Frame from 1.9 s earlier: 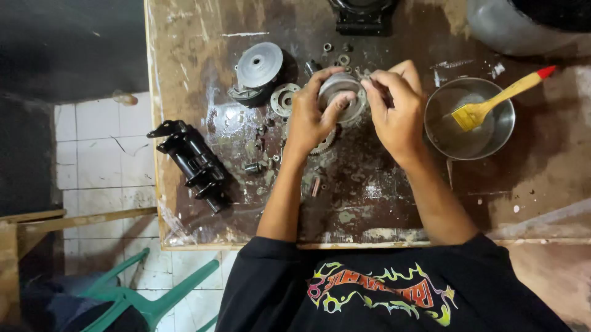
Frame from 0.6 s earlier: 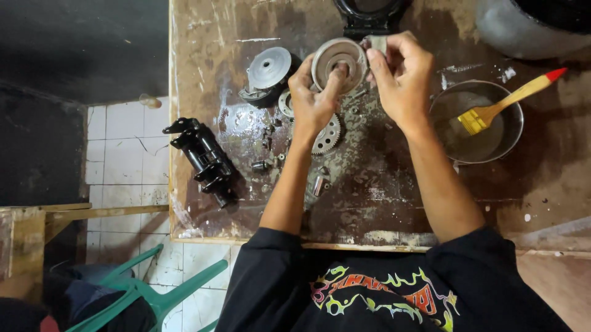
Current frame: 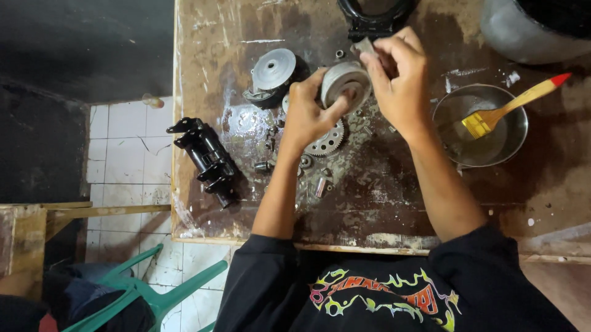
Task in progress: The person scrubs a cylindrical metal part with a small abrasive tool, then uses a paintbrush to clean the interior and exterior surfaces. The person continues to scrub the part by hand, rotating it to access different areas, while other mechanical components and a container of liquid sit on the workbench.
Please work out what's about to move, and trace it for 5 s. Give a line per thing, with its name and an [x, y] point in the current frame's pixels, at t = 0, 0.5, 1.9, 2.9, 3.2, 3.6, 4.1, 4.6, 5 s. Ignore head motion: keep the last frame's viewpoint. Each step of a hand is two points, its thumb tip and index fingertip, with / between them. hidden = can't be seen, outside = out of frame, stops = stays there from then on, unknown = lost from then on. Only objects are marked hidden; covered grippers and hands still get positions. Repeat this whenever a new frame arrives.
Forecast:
round silver metal housing with two tabs: [345, 87] [339, 73] [335, 52] [328, 51] [334, 56] [342, 39] [354, 25] [341, 27] [303, 33]
small piece of sandpaper: [364, 48] [367, 44] [369, 37] [366, 36] [367, 36] [386, 21] hidden hidden hidden
left hand: [346, 94]/[343, 71] [340, 74]/[336, 61] [336, 55]/[335, 39] [329, 53]/[322, 25] [333, 63]/[331, 30] [339, 41]/[327, 16] [331, 19]/outside [307, 20]/[341, 2] [277, 26]/[287, 7]
right hand: [366, 55]/[375, 52] [366, 50]/[376, 52] [370, 39]/[373, 36] [371, 41]/[372, 35] [373, 39]/[375, 32] [387, 29]/[389, 21] outside [347, 19]/[358, 7] [309, 68]/[314, 53]

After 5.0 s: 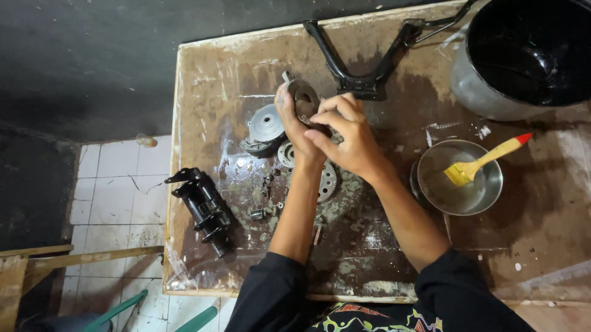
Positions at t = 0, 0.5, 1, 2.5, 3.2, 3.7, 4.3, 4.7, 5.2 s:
round silver metal housing with two tabs: [304, 103] [316, 101] [310, 105] [307, 100] [313, 105] [321, 97] [322, 110] [301, 109] [316, 117]
small piece of sandpaper: hidden hidden [316, 97] hidden [315, 121] [333, 123] [340, 100] [319, 90] [337, 94]
left hand: [282, 99]/[290, 83] [283, 92]/[319, 84] [284, 91]/[322, 85] [277, 91]/[311, 84] [293, 94]/[316, 85] [309, 101]/[329, 86] [295, 108]/[318, 86] [270, 105]/[302, 84] [296, 111]/[316, 87]
right hand: [312, 134]/[316, 122] [331, 113]/[338, 115] [318, 130]/[313, 106] [313, 135]/[299, 123] [311, 131]/[317, 118] [320, 131]/[332, 122] [338, 101]/[341, 98] [319, 126]/[311, 110] [338, 109]/[336, 97]

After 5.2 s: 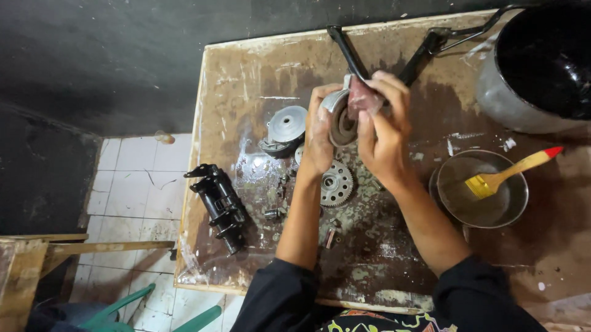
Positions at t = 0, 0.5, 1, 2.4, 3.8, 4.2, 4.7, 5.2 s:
round silver metal housing with two tabs: [340, 117] [342, 116] [339, 118] [314, 109] [329, 111] [320, 104] [319, 113] [324, 116]
small piece of sandpaper: [362, 97] [359, 97] [351, 118] [335, 133] [346, 119] [326, 133] [330, 137] [339, 139]
left hand: [322, 110]/[341, 89] [329, 111]/[339, 88] [324, 115]/[335, 90] [276, 108]/[299, 86] [294, 100]/[320, 88] [309, 104]/[310, 82] [295, 113]/[305, 92] [305, 113]/[314, 94]
right hand: [363, 111]/[360, 99] [364, 113]/[361, 99] [355, 133]/[352, 116] [340, 145]/[345, 124] [362, 113]/[355, 113] [340, 134]/[336, 125] [345, 135]/[343, 127] [346, 139]/[348, 130]

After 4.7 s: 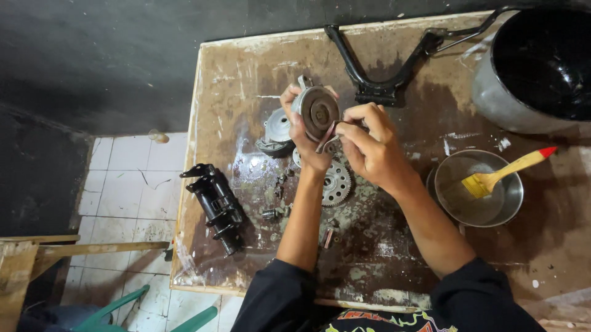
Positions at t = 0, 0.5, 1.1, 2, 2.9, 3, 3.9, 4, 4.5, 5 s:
round silver metal housing with two tabs: [316, 113] [321, 115] [337, 117] [324, 128] [344, 116] [348, 115] [352, 107] [350, 108] [344, 117] [352, 125]
small piece of sandpaper: [327, 137] [336, 139] [363, 100] [349, 133] [379, 93] [373, 95] [402, 89] [401, 96] [403, 109] [396, 118]
left hand: [291, 113]/[301, 91] [302, 113]/[310, 94] [351, 124]/[312, 88] [291, 107]/[316, 105] [350, 119]/[339, 102] [351, 119]/[341, 102] [322, 99]/[364, 93] [311, 96]/[364, 95] [348, 113]/[345, 85] [352, 127]/[346, 97]
right hand: [342, 135]/[340, 127] [343, 139]/[344, 130] [381, 114]/[370, 115] [349, 144]/[339, 120] [389, 103]/[381, 93] [384, 106]/[376, 96] [401, 95]/[406, 92] [398, 99]/[414, 101] [399, 101]/[400, 100] [387, 108]/[399, 109]

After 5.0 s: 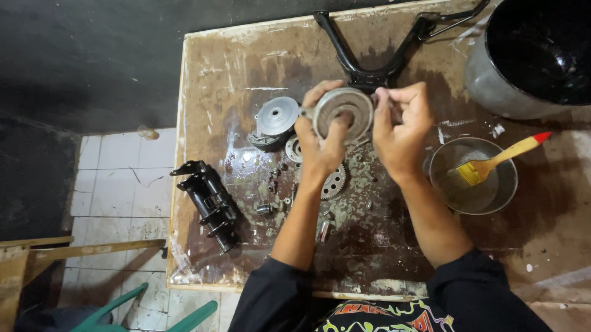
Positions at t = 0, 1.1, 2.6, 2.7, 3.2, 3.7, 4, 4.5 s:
round silver metal housing with two tabs: [343, 115] [324, 115] [304, 86] [305, 86] [306, 90] [312, 98] [315, 108] [343, 106]
small piece of sandpaper: [388, 105] [364, 120] [361, 163] stops
yellow paintbrush with red tip: [499, 159] [499, 159] [499, 159] [499, 159] [479, 167] [483, 164] [511, 159] [448, 102]
left hand: [342, 117]/[335, 85] [321, 117]/[303, 93] [295, 107]/[295, 71] [296, 115]/[286, 64] [268, 102]/[265, 61] [268, 107]/[277, 61] [277, 96]/[333, 78] [314, 90]/[353, 94]
right hand: [378, 95]/[391, 96] [360, 116]/[365, 110] [518, 139]/[577, 111] [503, 151]/[550, 128] [458, 184]/[454, 177] [458, 188]/[457, 181] [484, 168]/[487, 158] [407, 110]/[419, 84]

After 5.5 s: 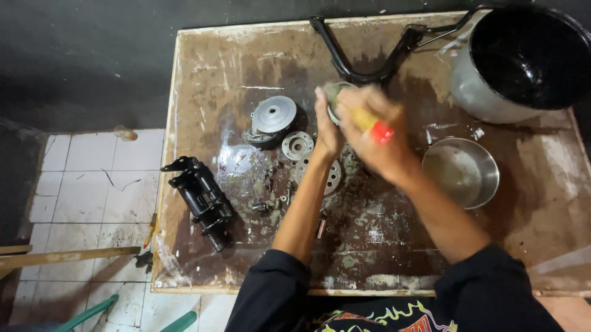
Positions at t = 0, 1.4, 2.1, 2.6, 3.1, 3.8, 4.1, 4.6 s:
round silver metal housing with two tabs: [339, 101] [328, 102] [333, 90] [321, 89] [329, 92] [329, 102] [324, 99] [325, 94]
yellow paintbrush with red tip: [361, 118] [360, 116] [383, 106] [391, 95] [376, 126] [417, 63] [404, 77] [410, 93]
left hand: [314, 91]/[348, 103] [311, 80]/[339, 84] [317, 82]/[340, 74] [307, 76]/[320, 78] [306, 81]/[332, 81] [310, 96]/[336, 82] [299, 86]/[328, 79] [331, 84]/[333, 74]
right hand: [349, 101]/[353, 87] [353, 94]/[353, 83] [345, 114]/[348, 101] [352, 100]/[357, 86] [333, 128]/[338, 115] [375, 68]/[378, 60] [361, 79]/[363, 71] [366, 98]/[369, 88]

